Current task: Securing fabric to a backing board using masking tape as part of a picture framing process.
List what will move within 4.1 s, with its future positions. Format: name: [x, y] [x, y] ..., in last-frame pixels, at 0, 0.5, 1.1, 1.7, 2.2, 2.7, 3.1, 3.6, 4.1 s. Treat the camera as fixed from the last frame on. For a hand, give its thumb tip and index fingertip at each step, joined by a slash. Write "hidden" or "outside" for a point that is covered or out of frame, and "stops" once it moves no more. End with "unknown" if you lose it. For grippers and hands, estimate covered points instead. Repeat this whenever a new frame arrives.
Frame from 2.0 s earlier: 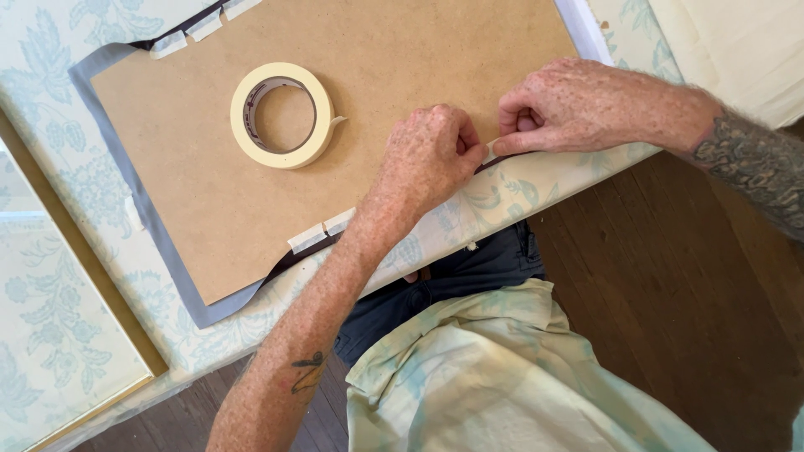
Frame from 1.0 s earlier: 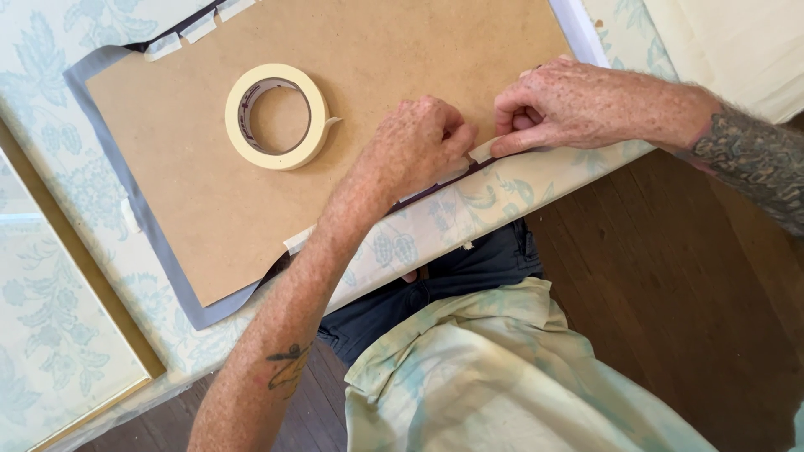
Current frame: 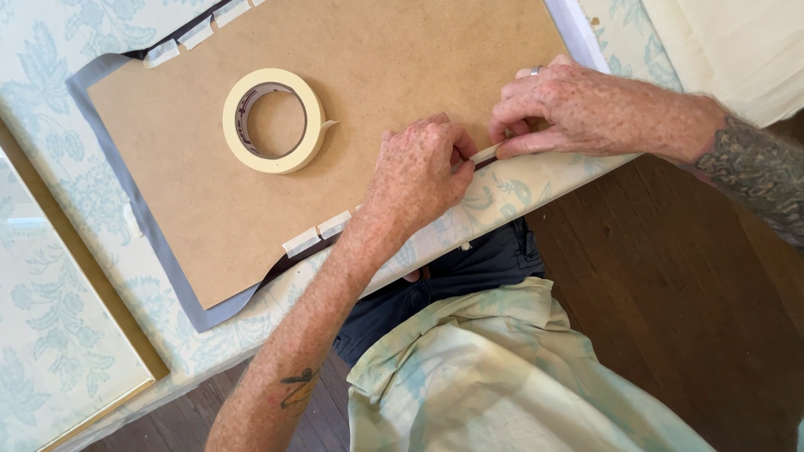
left hand: [459, 166]/[464, 163] [461, 164]/[467, 164] [452, 177]/[469, 168] [484, 158]/[469, 169] [475, 155]/[465, 162] [468, 153]/[466, 159] [471, 154]/[464, 143] [467, 167]/[437, 153] [471, 166]/[438, 153]
right hand: [503, 159]/[508, 152] [491, 166]/[489, 153] [479, 167]/[492, 150] [494, 164]/[505, 150] [491, 162]/[514, 149] [484, 157]/[514, 151] [484, 156]/[513, 151] [493, 159]/[525, 128] [499, 153]/[525, 127]

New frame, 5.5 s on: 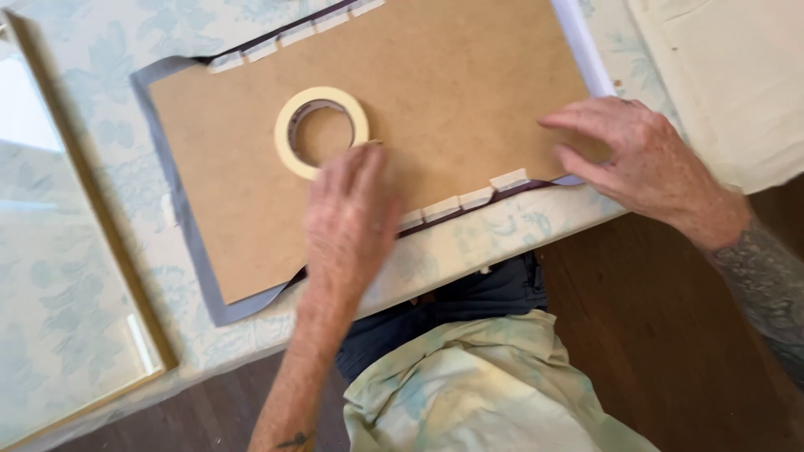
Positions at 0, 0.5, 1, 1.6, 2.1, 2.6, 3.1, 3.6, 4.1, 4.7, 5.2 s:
roll of cream masking tape: [322, 132] [328, 139] [346, 147] [357, 142] [347, 131] stops
short strip of masking tape: hidden hidden [408, 155] [402, 155] [496, 246] [576, 203] [563, 194] [558, 183] stops
left hand: [395, 193]/[379, 150] [362, 179]/[359, 144] [397, 166]/[401, 158] [393, 160]/[397, 159] [402, 154]/[410, 126] [523, 193]/[526, 159] [548, 196]/[560, 171] [547, 190]/[556, 158] [552, 190]/[551, 160] [549, 175]/[538, 178] [549, 188]/[539, 179]
right hand: [559, 154]/[548, 118] [377, 154]/[374, 128] [410, 165]/[407, 150] [408, 154]/[408, 158] [501, 254]/[493, 243] [577, 208]/[584, 196] [568, 204]/[584, 171] [561, 190]/[579, 164] [560, 183]/[570, 158] [561, 185]/[568, 166] [564, 189]/[571, 172]

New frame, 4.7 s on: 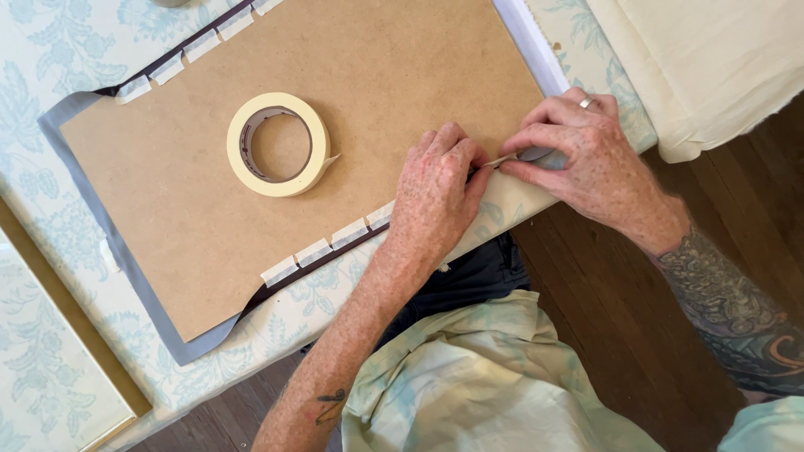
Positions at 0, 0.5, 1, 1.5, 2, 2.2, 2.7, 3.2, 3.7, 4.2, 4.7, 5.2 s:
left hand: [489, 166]/[478, 170] [492, 179]/[480, 171] [474, 164]/[473, 169] [467, 157]/[467, 168] [466, 157]/[465, 166] [471, 158]/[468, 164] [484, 158]/[469, 169] [477, 157]/[466, 165] [491, 153]/[477, 139] [470, 169]/[457, 158] [480, 171]/[452, 153] [454, 148]/[452, 151]
right hand: [504, 175]/[507, 153] [506, 179]/[512, 159] [506, 168]/[511, 153] [497, 169]/[511, 154] [493, 172]/[515, 157] [493, 166]/[511, 153] [492, 166]/[510, 154] [487, 169]/[515, 157] [487, 164]/[523, 147] [488, 168]/[520, 150] [501, 165]/[523, 131] [512, 142]/[512, 122]

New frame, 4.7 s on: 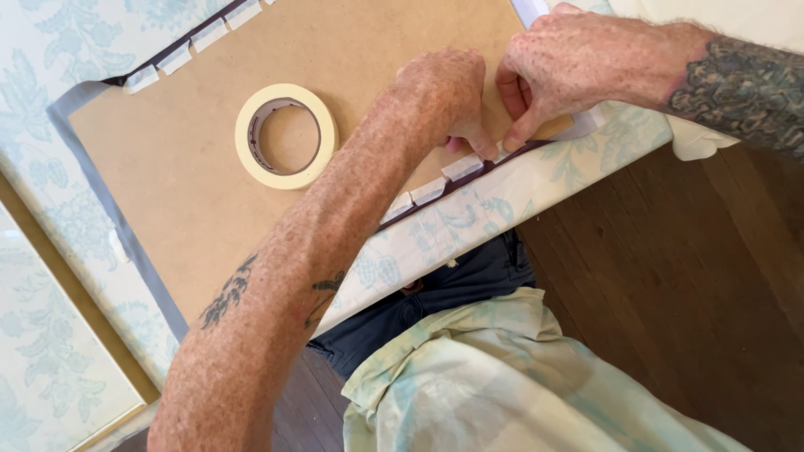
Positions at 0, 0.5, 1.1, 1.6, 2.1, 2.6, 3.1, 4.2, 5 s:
roll of cream masking tape: [286, 136] [286, 136] [286, 136] [286, 136] [286, 136] [286, 136] [282, 131] [261, 126] [266, 135]
short strip of masking tape: hidden hidden hidden hidden hidden hidden hidden [314, 166] [492, 158]
left hand: [489, 163]/[461, 144] [463, 139]/[461, 141] [420, 204]/[416, 198] [415, 205]/[412, 191] [483, 210]/[477, 168] [489, 214]/[475, 172] [322, 180]/[305, 146] [298, 136]/[308, 137] [444, 173]/[439, 154]
right hand: [510, 157]/[534, 121] [523, 133]/[523, 113] [502, 169]/[480, 153] [477, 162]/[482, 148] [480, 165]/[485, 150] [476, 138]/[476, 129] [353, 165]/[347, 142] [321, 170]/[312, 173] [505, 165]/[500, 161]

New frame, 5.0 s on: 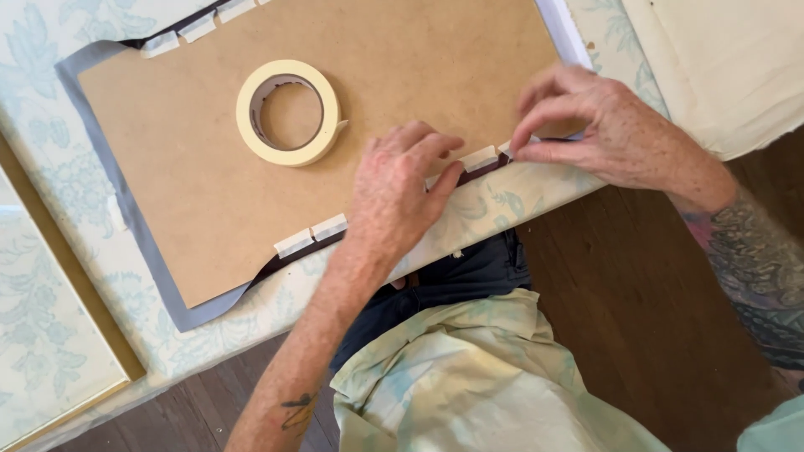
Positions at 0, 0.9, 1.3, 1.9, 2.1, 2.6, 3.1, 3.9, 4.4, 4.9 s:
short strip of masking tape: [510, 153] [496, 160] [493, 160] [491, 157] [495, 158] [496, 153] [491, 157] stops
left hand: [462, 164]/[459, 146] [487, 166]/[488, 132] [489, 164]/[486, 128] [478, 170]/[485, 129] [486, 170]/[485, 134] [489, 161]/[480, 163] [480, 163]/[479, 164] [485, 164]/[476, 166] [482, 163]/[475, 161] [492, 161]/[473, 154]
right hand: [522, 161]/[518, 157] [498, 163]/[503, 140] [492, 165]/[501, 136] [491, 165]/[495, 134] [498, 161]/[498, 139] [501, 158]/[498, 145] [502, 163]/[505, 154] [496, 163]/[507, 155] [494, 160]/[507, 156] [497, 162]/[499, 140]

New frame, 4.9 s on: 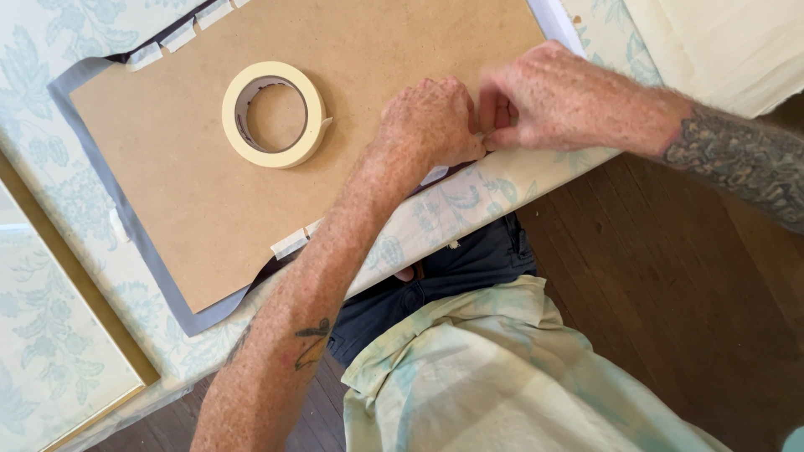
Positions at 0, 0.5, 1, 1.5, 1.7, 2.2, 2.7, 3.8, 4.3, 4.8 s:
roll of cream masking tape: [273, 114] [273, 114] [273, 114] [273, 114] [273, 114] [273, 114] [265, 115] [257, 120] [266, 122] [265, 126]
short strip of masking tape: hidden hidden hidden hidden hidden hidden hidden [324, 120] [481, 161] [447, 159]
left hand: [486, 148]/[467, 143] [484, 160]/[459, 166] [478, 153]/[453, 166] [489, 150]/[450, 170] [472, 157]/[448, 164] [370, 204]/[364, 208] [311, 166]/[298, 135] [318, 127]/[320, 118] [331, 134]/[309, 84] [432, 186]/[438, 161]
right hand: [491, 149]/[492, 126] [495, 152]/[511, 117] [499, 137]/[514, 112] [493, 137]/[514, 119] [496, 140]/[513, 120] [482, 172]/[461, 158] [363, 139]/[342, 97] [332, 122]/[331, 121] [491, 176]/[452, 108] [458, 165]/[450, 158]

